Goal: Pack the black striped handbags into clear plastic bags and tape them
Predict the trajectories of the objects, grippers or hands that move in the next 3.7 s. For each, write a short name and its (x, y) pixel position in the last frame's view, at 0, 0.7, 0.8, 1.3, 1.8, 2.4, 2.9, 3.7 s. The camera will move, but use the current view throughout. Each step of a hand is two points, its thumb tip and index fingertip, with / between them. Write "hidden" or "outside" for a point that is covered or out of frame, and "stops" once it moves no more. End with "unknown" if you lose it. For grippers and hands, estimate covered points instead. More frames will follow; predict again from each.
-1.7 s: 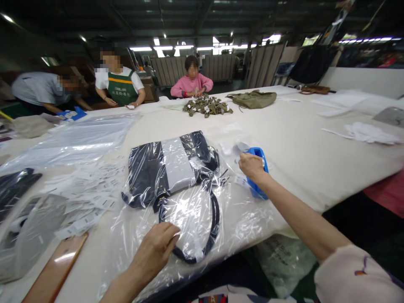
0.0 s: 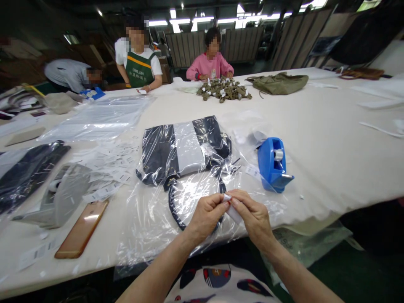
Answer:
small white barcode sticker: (231, 207) (286, 166) (281, 171) (235, 198) (184, 186) (156, 196) (137, 176) (157, 129)
white label backing paper: (232, 210) (264, 154) (257, 154) hidden hidden hidden hidden hidden
left hand: (231, 203)/(237, 204) (262, 158)/(263, 156) (262, 159)/(262, 151) (229, 182)/(227, 187) (190, 185)/(191, 190) (173, 189)/(176, 189) (160, 175)/(159, 177) (163, 137)/(162, 138)
right hand: (234, 201)/(228, 196) (287, 174)/(288, 161) (282, 178)/(286, 162) (237, 203)/(234, 178) (202, 185)/(207, 175) (181, 199)/(181, 176) (175, 179)/(176, 168) (169, 158)/(169, 158)

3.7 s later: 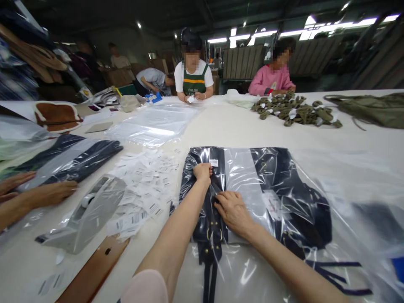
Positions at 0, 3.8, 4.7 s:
white barcode and QR label sheet: hidden (380, 227) outside
left hand: (211, 164)/(210, 165) (367, 231)/(366, 234) outside
right hand: (216, 203)/(215, 201) (346, 212)/(345, 208) unknown

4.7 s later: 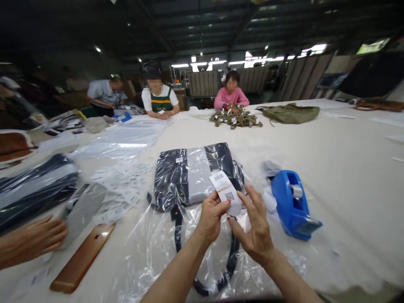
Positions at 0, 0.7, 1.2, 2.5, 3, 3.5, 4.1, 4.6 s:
white barcode and QR label sheet: (226, 192) (182, 169) hidden hidden hidden hidden hidden hidden
white printed label sheet: (270, 202) (270, 202) (270, 202) (273, 211) (270, 214) (267, 217) (275, 203) (240, 207)
left hand: (232, 200)/(229, 188) (180, 162)/(184, 161) (214, 150)/(214, 148) (272, 207)/(264, 198) unknown

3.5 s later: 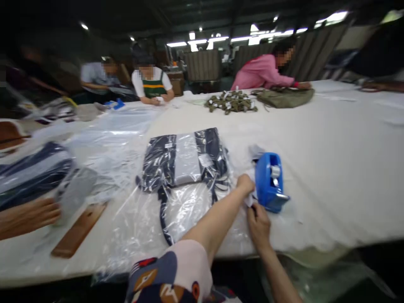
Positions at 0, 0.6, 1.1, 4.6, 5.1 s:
white printed label sheet: (250, 199) (258, 186) (218, 187) hidden hidden
left hand: (259, 190)/(256, 183) (251, 179)/(253, 175) (214, 184)/(213, 176) (120, 134)/(124, 135) unknown
right hand: (254, 209)/(251, 206) (264, 203)/(262, 198) (223, 191)/(224, 189) (160, 167)/(157, 167) (202, 249)/(193, 236)

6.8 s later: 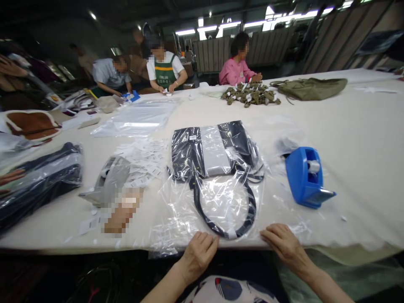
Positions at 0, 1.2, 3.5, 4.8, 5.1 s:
left hand: (214, 246)/(220, 240) (217, 247)/(215, 251) (225, 154)/(221, 149) (167, 214)/(165, 221) (157, 228)/(156, 234)
right hand: (267, 238)/(261, 235) (230, 247)/(222, 240) (241, 188)/(237, 194) (227, 250)/(230, 249) (226, 251)/(229, 250)

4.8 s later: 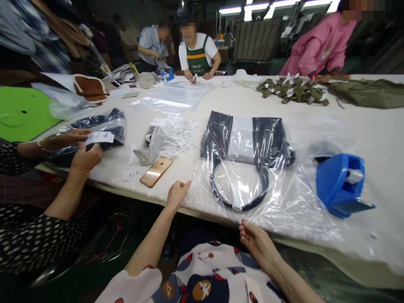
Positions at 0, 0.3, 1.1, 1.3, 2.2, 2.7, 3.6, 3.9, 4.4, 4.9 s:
left hand: (190, 181)/(187, 187) (181, 189)/(180, 194) (177, 194)/(170, 199) (177, 192)/(169, 198) (194, 163)/(205, 165) (191, 159)/(192, 164) (225, 168)/(227, 167) (233, 177)/(234, 169) stops
right hand: (241, 221)/(242, 222) (240, 222)/(241, 223) (216, 212)/(207, 202) (215, 215)/(207, 204) (210, 179)/(206, 183) (203, 169)/(205, 164) (234, 166)/(232, 170) (235, 166)/(234, 168) (314, 217)/(321, 217) (281, 189)/(282, 178)

